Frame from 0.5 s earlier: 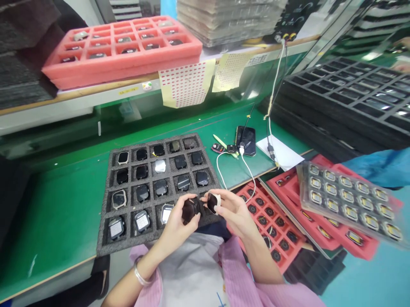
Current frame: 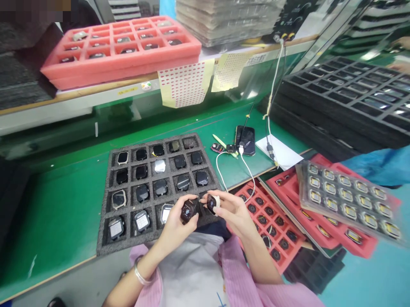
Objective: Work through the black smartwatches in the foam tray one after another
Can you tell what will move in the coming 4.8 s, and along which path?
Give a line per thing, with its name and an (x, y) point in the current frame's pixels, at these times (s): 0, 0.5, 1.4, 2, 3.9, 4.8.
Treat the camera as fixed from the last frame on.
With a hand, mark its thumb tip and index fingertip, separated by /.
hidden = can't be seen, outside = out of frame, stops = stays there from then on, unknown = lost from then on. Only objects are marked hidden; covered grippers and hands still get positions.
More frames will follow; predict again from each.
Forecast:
silver-cased smartwatch: (213, 203) (212, 205) (212, 207) (215, 199) (207, 206) (204, 206)
left hand: (195, 214)/(196, 198) (194, 215)/(196, 199) (195, 217)/(197, 203) (194, 208)/(194, 190) (190, 210)/(188, 196) (192, 211)/(193, 197)
right hand: (213, 209)/(209, 192) (212, 212)/(208, 194) (212, 214)/(208, 197) (220, 198)/(213, 182) (208, 215)/(205, 199) (205, 213)/(202, 199)

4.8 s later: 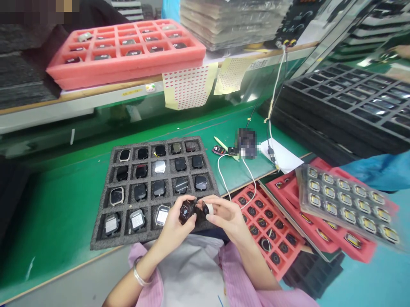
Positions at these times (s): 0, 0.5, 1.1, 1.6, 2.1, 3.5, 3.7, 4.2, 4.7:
black smartwatch: (186, 211) (186, 213) (187, 213) (186, 213) (189, 208) (187, 210) (186, 209) (189, 210) (183, 227)
silver-cased smartwatch: (208, 209) (204, 212) (204, 212) (205, 213) (213, 206) (207, 207) (203, 218) stops
left hand: (194, 214)/(195, 199) (192, 216)/(194, 201) (195, 215)/(194, 203) (193, 216)/(193, 203) (189, 209)/(192, 192) (190, 211)/(192, 195) (189, 210)/(190, 194) (200, 221)/(194, 192) (183, 232)/(180, 225)
right hand: (208, 217)/(205, 202) (205, 220)/(202, 204) (204, 218)/(202, 203) (205, 219)/(202, 203) (217, 203)/(210, 187) (208, 212)/(205, 190) (215, 189)/(209, 182) (197, 183)/(197, 174) (196, 183)/(197, 171)

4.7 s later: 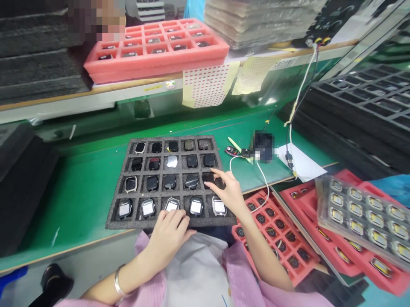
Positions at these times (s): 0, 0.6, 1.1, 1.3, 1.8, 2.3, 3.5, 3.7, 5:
black smartwatch: (218, 182) (219, 184) (215, 171) (214, 179) (198, 180) (197, 185) (196, 183) (195, 184) (195, 189)
black smartwatch: (192, 181) (192, 181) (185, 189) (173, 182) (173, 186) (175, 188) (174, 192) (173, 191) (172, 189)
left hand: (191, 226)/(188, 220) (190, 214)/(190, 203) (190, 187)/(186, 190) (177, 176)/(178, 179) (183, 187)/(183, 177) (182, 192)/(182, 177) (182, 196)/(184, 180) (180, 197)/(183, 183) (178, 194)/(182, 178)
right hand: (206, 181)/(209, 169) (216, 184)/(215, 183) (221, 169)/(216, 157) (218, 178)/(216, 166) (202, 175)/(194, 167) (200, 179)/(192, 173) (199, 182)/(193, 170) (197, 184)/(192, 172) (195, 189)/(190, 178)

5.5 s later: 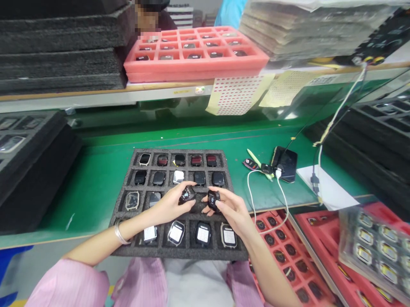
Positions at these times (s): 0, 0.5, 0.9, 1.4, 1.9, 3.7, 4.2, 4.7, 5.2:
black smartwatch: (213, 200) (215, 198) (216, 199) (213, 197) (213, 203) hidden (221, 216) (220, 208) (216, 199)
black smartwatch: (187, 195) (191, 193) (192, 195) (188, 195) (188, 198) hidden hidden (195, 207) (193, 198)
right hand: (215, 201)/(209, 188) (220, 195)/(212, 181) (220, 197)/(213, 182) (219, 198)/(215, 180) (212, 208)/(211, 193) unknown

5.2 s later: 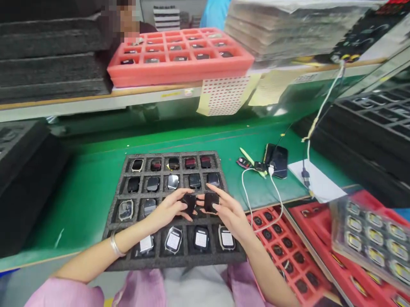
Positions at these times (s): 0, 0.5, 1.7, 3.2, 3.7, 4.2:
black smartwatch: (211, 202) (210, 203) (211, 210) (218, 219) (217, 221) (218, 214)
left hand: (189, 205)/(195, 192) (191, 211)/(192, 197) (191, 213)/(195, 201) unknown
right hand: (214, 204)/(208, 184) (214, 206)/(208, 187) (214, 218)/(208, 200) (221, 240)/(210, 210) (222, 236)/(211, 211) (222, 220)/(211, 195)

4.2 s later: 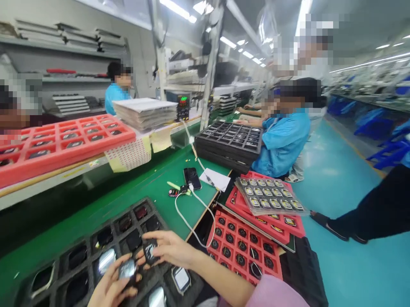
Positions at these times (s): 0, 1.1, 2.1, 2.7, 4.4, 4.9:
black smartwatch: (151, 251) (140, 247) (131, 245) (133, 245) (143, 253) (142, 253)
black smartwatch: (127, 270) (119, 269) (117, 256) (113, 264) hidden hidden
left hand: (128, 267)/(128, 253) (127, 270)/(128, 253) (122, 259)/(123, 247) (120, 265)/(121, 249) unknown
right hand: (152, 252)/(142, 237) (142, 250)/(138, 238) (134, 248)/(127, 235) (135, 245)/(128, 234) (148, 268)/(135, 250) (147, 268)/(135, 251)

